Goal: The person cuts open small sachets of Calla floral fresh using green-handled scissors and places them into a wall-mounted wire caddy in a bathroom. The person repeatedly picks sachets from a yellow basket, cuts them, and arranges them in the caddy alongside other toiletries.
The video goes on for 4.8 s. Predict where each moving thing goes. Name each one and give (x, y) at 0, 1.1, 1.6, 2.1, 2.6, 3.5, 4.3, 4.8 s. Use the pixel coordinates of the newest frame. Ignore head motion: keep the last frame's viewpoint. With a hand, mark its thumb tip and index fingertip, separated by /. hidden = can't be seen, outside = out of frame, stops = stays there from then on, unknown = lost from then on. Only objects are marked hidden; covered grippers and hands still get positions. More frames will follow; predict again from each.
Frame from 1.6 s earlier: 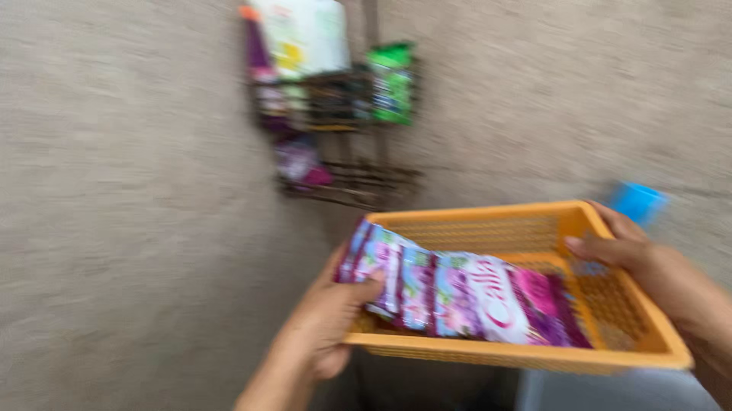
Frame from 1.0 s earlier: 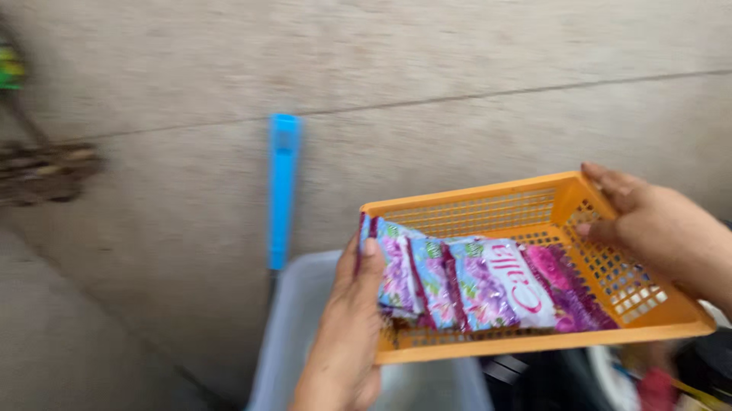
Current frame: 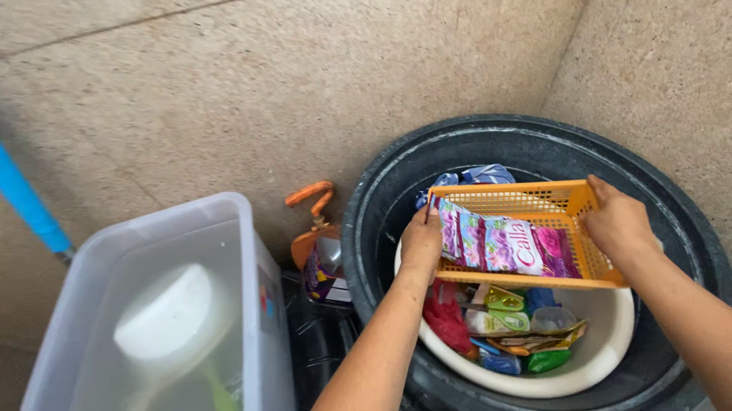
yellow plastic basket: (524, 234) (552, 221) (552, 221) (552, 221) (552, 221) hidden hidden hidden
purple Calla sachet: (528, 248) (535, 234) (512, 171) (428, 247) (350, 266) hidden outside outside
purple Calla sachet: (472, 240) (538, 258) (538, 258) (538, 258) (538, 258) hidden hidden hidden
purple Calla sachet: (451, 234) (471, 200) hidden hidden hidden hidden hidden hidden
left hand: (434, 208)/(438, 203) (477, 211)/(461, 181) (483, 155)/(478, 167) (400, 204)/(397, 224) (327, 219)/(331, 238) unknown
right hand: (587, 217)/(594, 174) (526, 234)/(520, 209) (518, 166)/(527, 154) (448, 180)/(446, 182) (365, 206)/(361, 188) outside outside outside

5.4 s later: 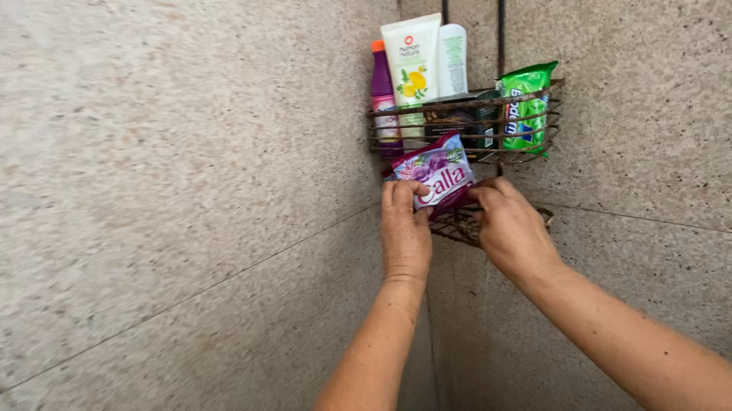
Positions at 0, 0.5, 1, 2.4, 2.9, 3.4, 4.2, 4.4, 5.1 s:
purple Calla sachet: (437, 177) (417, 189) (406, 191) (409, 187) (417, 220) (417, 220) hidden hidden hidden
left hand: (424, 212)/(426, 192) (406, 204)/(404, 192) (400, 215)/(403, 191) (387, 257)/(378, 229) (445, 324)/(418, 266) unknown
right hand: (485, 214)/(473, 193) (450, 210)/(444, 207) (425, 215)/(422, 216) (399, 203)/(415, 178) (455, 295)/(466, 256) unknown

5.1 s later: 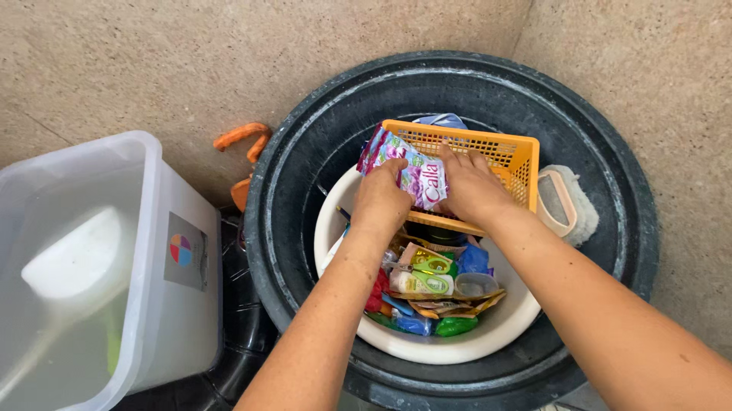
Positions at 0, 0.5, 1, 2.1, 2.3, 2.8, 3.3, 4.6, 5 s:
purple Calla sachet: (430, 183) (450, 163) (440, 133) (449, 156) (448, 146) (453, 170) (463, 141) (389, 148) (181, 203)
left hand: (405, 197)/(402, 161) (422, 184)/(388, 161) (409, 120)/(408, 129) (411, 139)/(414, 137) (402, 102)/(421, 111) (418, 114)/(432, 130) (439, 142)/(443, 139) (376, 190)/(349, 116) (164, 258)/(92, 180)
right hand: (439, 212)/(446, 143) (450, 193)/(469, 153) (483, 153)/(465, 135) (485, 105)/(472, 116) (486, 97)/(476, 108) (485, 109)/(487, 144) (527, 74)/(494, 85) (436, 122)/(434, 130) (245, 213)/(244, 186)

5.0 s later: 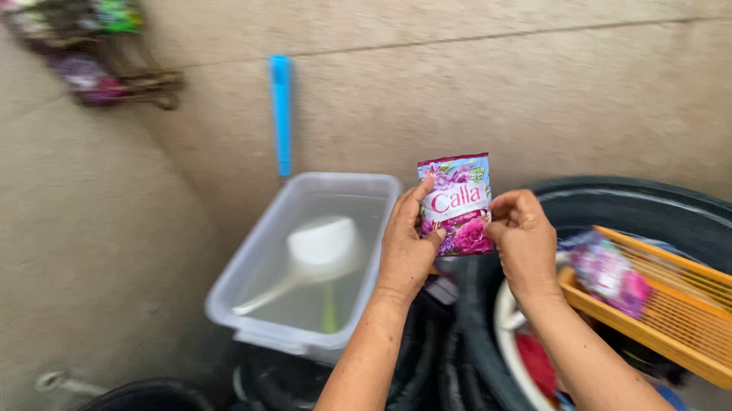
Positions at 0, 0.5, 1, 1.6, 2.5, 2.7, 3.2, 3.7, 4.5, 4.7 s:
purple Calla sachet: (456, 205) (248, 199) (112, 175) (105, 110) (146, 86) (153, 94) (146, 96) (145, 86) (140, 98) (146, 102)
left hand: (444, 235)/(433, 177) (231, 233)/(204, 173) (86, 211)/(56, 151) (82, 134)/(58, 87) (138, 112)/(124, 79) (141, 119)/(132, 86) (132, 112)/(125, 83) (139, 93)/(128, 75) (124, 119)/(129, 100) (127, 119)/(130, 100)
right hand: (485, 225)/(492, 207) (292, 212)/(286, 197) (165, 183)/(158, 168) (150, 121)/(144, 111) (176, 89)/(167, 84) (177, 87)/(167, 84) (157, 106)/(154, 104) (158, 100)/(162, 99) (145, 111)/(162, 115) (153, 110)/(169, 115)

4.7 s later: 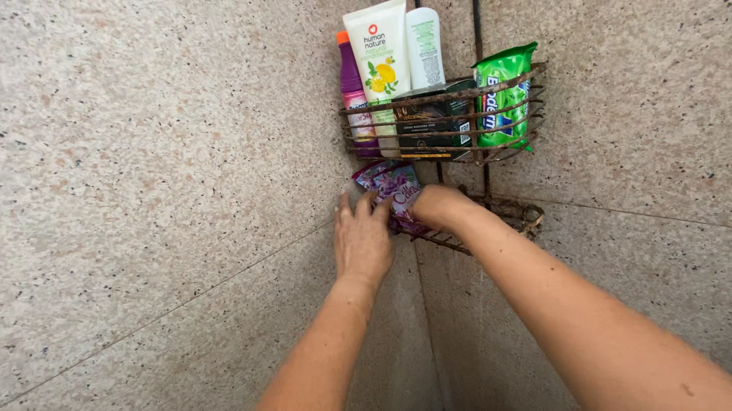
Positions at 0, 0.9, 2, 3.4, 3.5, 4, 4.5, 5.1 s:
purple Calla sachet: (403, 201) (392, 194) (391, 184) (391, 196) (394, 200) (393, 194) (389, 194) (400, 193)
left hand: (377, 228)/(388, 199) (371, 198)/(366, 177) (371, 220)/(385, 193) (415, 257)/(405, 247) (413, 250)/(411, 235) (395, 235)/(402, 229) (391, 202)/(376, 207) (386, 202)/(379, 200)
right hand: (404, 210)/(417, 217) (403, 214)/(396, 213) (386, 208)/(403, 186) (391, 198)/(412, 179) (397, 200)/(412, 181) (402, 210)/(404, 187) (400, 219)/(404, 194) (420, 204)/(428, 174)

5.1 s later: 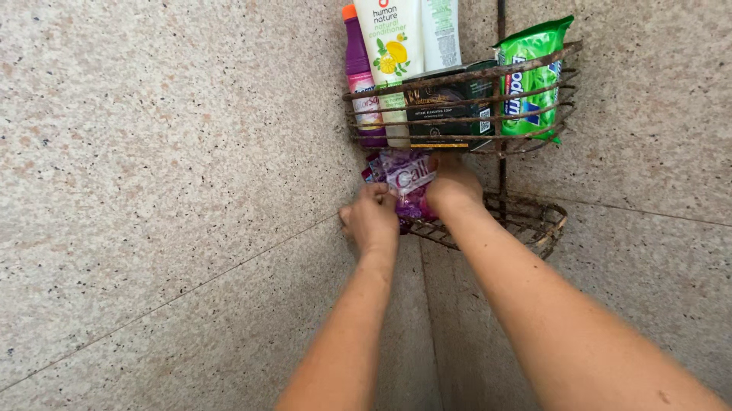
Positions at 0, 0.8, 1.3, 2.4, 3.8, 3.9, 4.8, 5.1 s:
left hand: (393, 194)/(386, 192) (401, 206)/(404, 191) (407, 243)/(385, 214) unknown
right hand: (428, 197)/(437, 166) (433, 191)/(434, 172) (436, 191)/(441, 193) unknown

